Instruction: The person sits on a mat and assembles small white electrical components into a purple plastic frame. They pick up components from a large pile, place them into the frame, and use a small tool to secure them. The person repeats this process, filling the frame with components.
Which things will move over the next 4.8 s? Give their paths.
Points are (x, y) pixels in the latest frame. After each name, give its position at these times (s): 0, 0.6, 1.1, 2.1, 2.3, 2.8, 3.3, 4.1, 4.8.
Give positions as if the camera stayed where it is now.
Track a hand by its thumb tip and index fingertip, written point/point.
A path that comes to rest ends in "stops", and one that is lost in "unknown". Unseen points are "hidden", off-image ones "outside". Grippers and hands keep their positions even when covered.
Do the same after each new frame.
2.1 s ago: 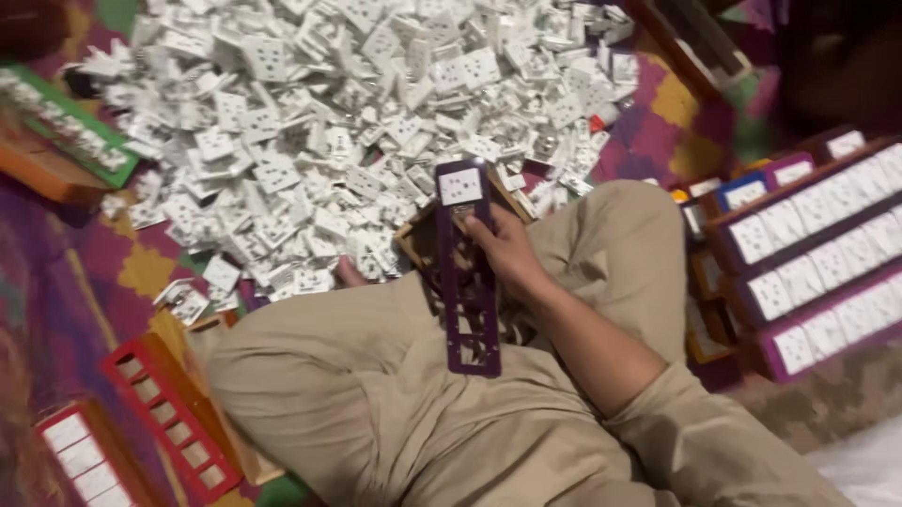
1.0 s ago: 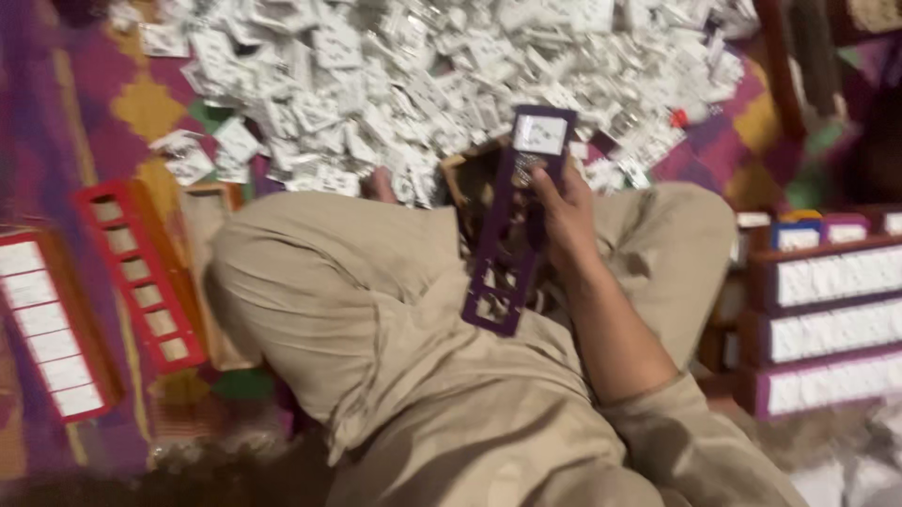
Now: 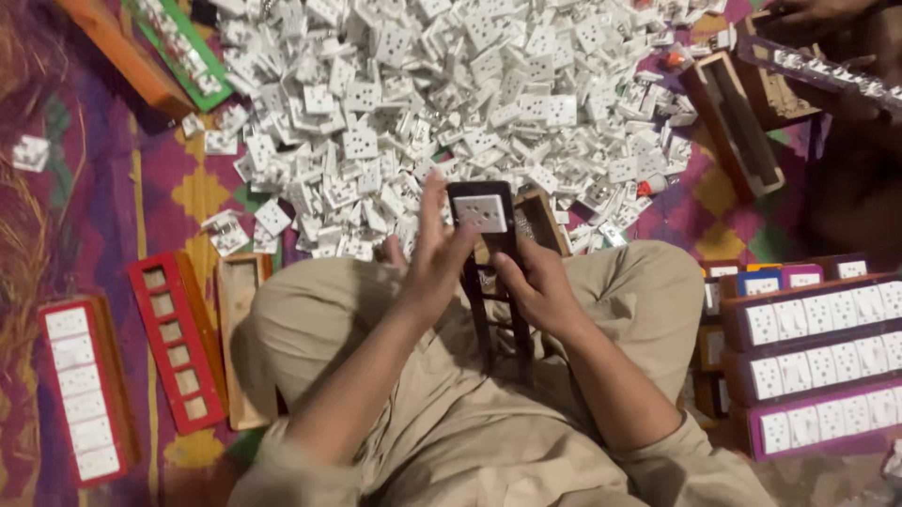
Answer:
purple plastic frame with a white socket: (493, 279) (482, 271) (474, 281) (566, 219) (567, 216) (449, 102) (456, 105) (477, 114) (423, 109)
right hand: (502, 255)/(492, 239) (492, 237)/(493, 212) (499, 214)/(502, 196) (649, 222)/(627, 219) (656, 177)/(626, 191) (530, 231)/(529, 237) (518, 235)/(520, 240) (526, 233)/(524, 222) (475, 271)/(468, 269)

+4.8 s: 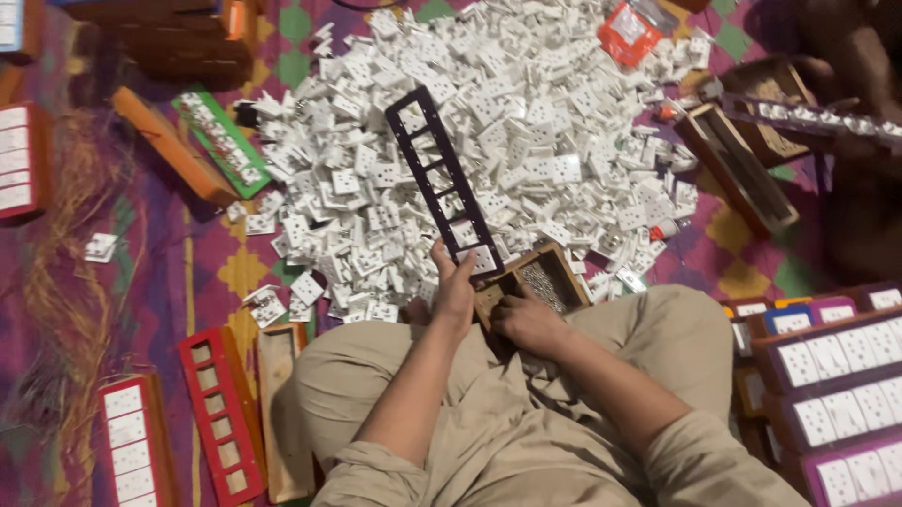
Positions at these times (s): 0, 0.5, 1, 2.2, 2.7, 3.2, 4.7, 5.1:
purple plastic frame with a white socket: (444, 184) (425, 186) (457, 183) (483, 182) (495, 192) (490, 184) (519, 197) (527, 204)
left hand: (471, 251)/(449, 232) (465, 248)/(447, 239) (489, 256)/(467, 246) (512, 266)/(487, 243) (508, 264)/(503, 240) (493, 267)/(490, 231) (502, 289)/(505, 252) (508, 293)/(512, 255)
right hand: (504, 330)/(497, 328) (508, 326)/(504, 321) (535, 276)/(535, 269) (551, 277)/(557, 270) (544, 294)/(545, 296) (543, 293)/(541, 295) (513, 301)/(518, 292) (519, 300)/(526, 291)

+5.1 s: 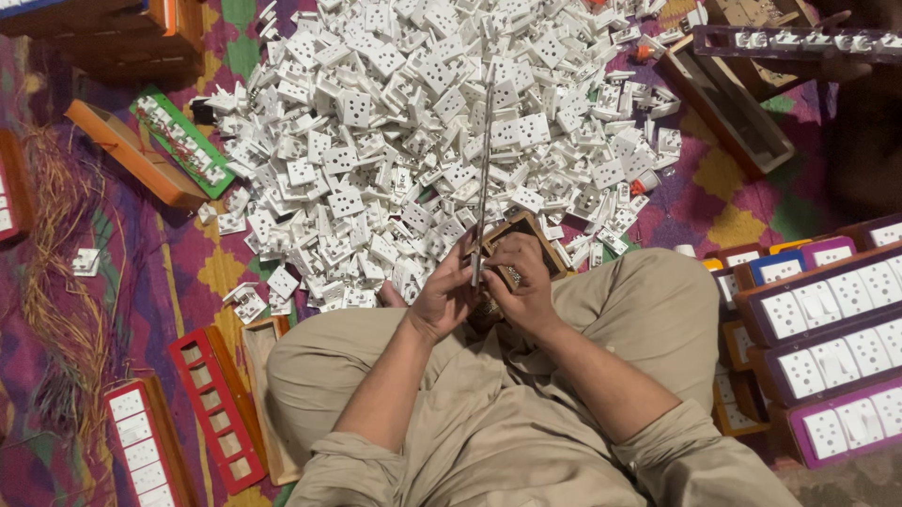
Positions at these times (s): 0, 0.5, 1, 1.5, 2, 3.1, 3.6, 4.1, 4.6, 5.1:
purple plastic frame with a white socket: (485, 172) (507, 183) (492, 174) (515, 186) (506, 203) (485, 173) (506, 185) (532, 206) (461, 161) (470, 166)
small white switch: hidden hidden hidden hidden hidden (552, 226) (498, 255) (478, 239) (433, 215) (436, 219)
left hand: (470, 268)/(478, 227) (477, 277)/(492, 234) (466, 270)/(486, 231) (482, 274)/(464, 214) (434, 236)/(458, 230) (413, 215)/(443, 208) (431, 218)/(463, 222) (439, 221)/(478, 225) (388, 224)/(426, 210) (387, 223)/(427, 210)
right hand: (484, 274)/(489, 265) (511, 259)/(510, 251) (494, 273)/(499, 254) (536, 231)/(532, 217) (505, 226)/(503, 219) (551, 232)/(548, 218) (506, 260)/(501, 247) (485, 237)/(484, 212) (574, 213)/(574, 199) (564, 207)/(553, 192)

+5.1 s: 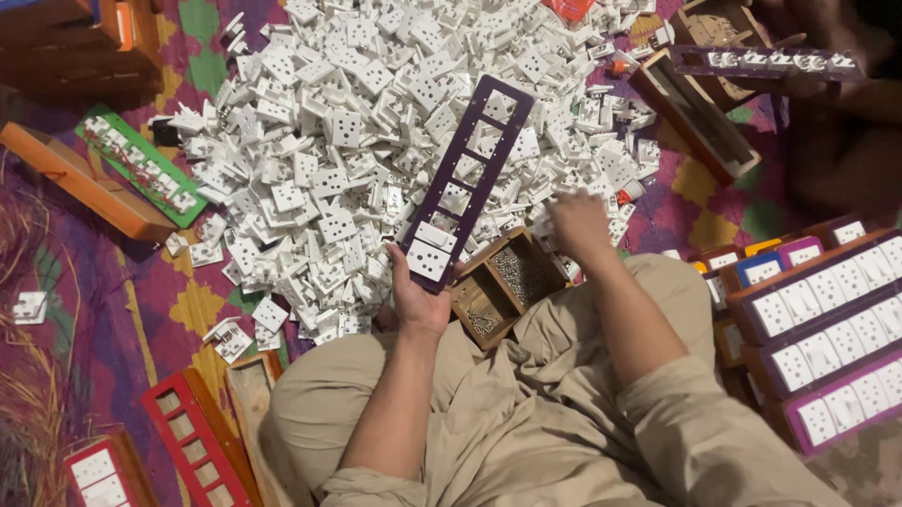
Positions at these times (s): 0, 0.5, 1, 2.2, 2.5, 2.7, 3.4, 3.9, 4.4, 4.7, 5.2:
purple plastic frame with a white socket: (468, 183) (468, 186) (485, 188) (552, 268) (534, 300) (498, 315) (460, 307) (462, 306) (475, 306) (478, 313) (482, 314)
small white switch: (435, 238) (437, 237) (449, 236) (490, 281) (483, 276) (458, 279) (418, 268) (421, 266) (437, 267) (455, 275) (464, 277)
small white switch: hidden hidden (536, 230) (508, 277) (498, 284) (472, 291) (430, 278) (434, 277) (448, 279) (465, 289) (471, 291)
left hand: (386, 245)/(424, 229) (390, 245)/(421, 228) (400, 241)/(432, 220) (442, 248)/(476, 251) (396, 258)/(461, 231) (397, 275)/(449, 235) (359, 269)/(413, 231) (361, 263)/(415, 229) (382, 257)/(435, 229) (400, 258)/(460, 235) (415, 257)/(472, 240)
right hand: (556, 218)/(544, 204) (510, 202)/(501, 192) (538, 240)/(535, 223) (544, 313)/(535, 244) (535, 340)/(550, 274) (496, 351)/(516, 291) (472, 312)/(474, 309) (479, 306)/(471, 320) (524, 252)/(523, 248) (491, 276)/(489, 269) (486, 274)/(484, 270)

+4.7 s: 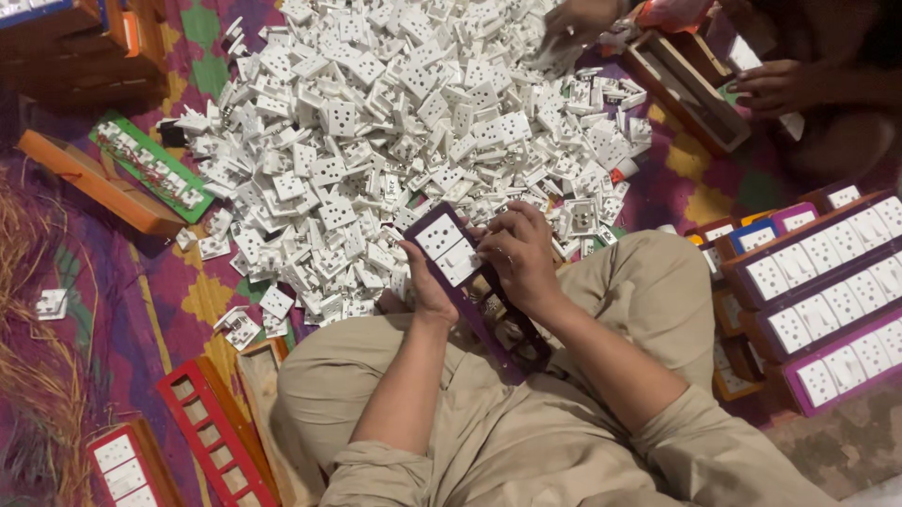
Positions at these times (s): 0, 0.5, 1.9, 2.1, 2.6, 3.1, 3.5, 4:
small white switch: (452, 256) (461, 258) (438, 246) (442, 246) (431, 243) (450, 247) (455, 248) (459, 252)
small white switch: (462, 269) (469, 271) (449, 257) (453, 258) (442, 254) (459, 260) (462, 264) hidden
left hand: (397, 241)/(456, 218) (413, 240)/(468, 222) (379, 239)/(433, 213) (386, 233)/(437, 210) (375, 236)/(428, 211) (392, 234)/(447, 216) (404, 234)/(445, 221) (407, 232)/(460, 219)
right hand: (487, 256)/(484, 247) (482, 252)/(479, 248) (486, 270)/(483, 258) (462, 287)/(457, 264) (475, 291)/(465, 265) (491, 251)/(488, 243) (457, 265)/(451, 257) (455, 264)/(451, 259)

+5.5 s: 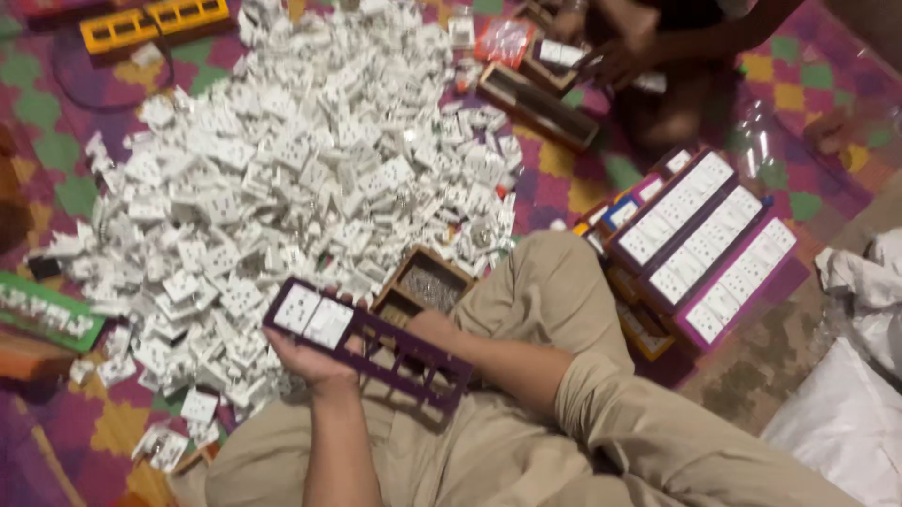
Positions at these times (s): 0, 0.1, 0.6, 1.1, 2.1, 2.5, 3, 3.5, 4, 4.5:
purple plastic frame with a white socket: (368, 345) (372, 344) (376, 336) (377, 334) (391, 332) (391, 332) (385, 335) (373, 347) (370, 342) (379, 333)
small white switch: (321, 320) (324, 317) (331, 311) (334, 309) (357, 303) (355, 296) (348, 302) (334, 318) (339, 313) (323, 301)
small white switch: (335, 327) (340, 324) (346, 318) (349, 315) (368, 312) (363, 310) (358, 308) (345, 324) (348, 320) (336, 308)
left hand: (259, 326)/(303, 285) (262, 324)/(307, 284) (265, 315)/(314, 269) (268, 311)/(319, 264) (295, 304)/(330, 266) (293, 285)/(338, 254) (279, 297)/(326, 260) (266, 317)/(316, 277) (271, 306)/(326, 272) (260, 304)/(312, 265)
right hand: (406, 361)/(411, 356) (406, 361)/(411, 356) (393, 347)/(398, 350) (406, 344)/(403, 336) (371, 329)/(363, 320) (363, 320)/(354, 317) (368, 321)/(356, 317) (366, 355)/(343, 335) (368, 360)/(344, 335) (403, 297)/(397, 291)

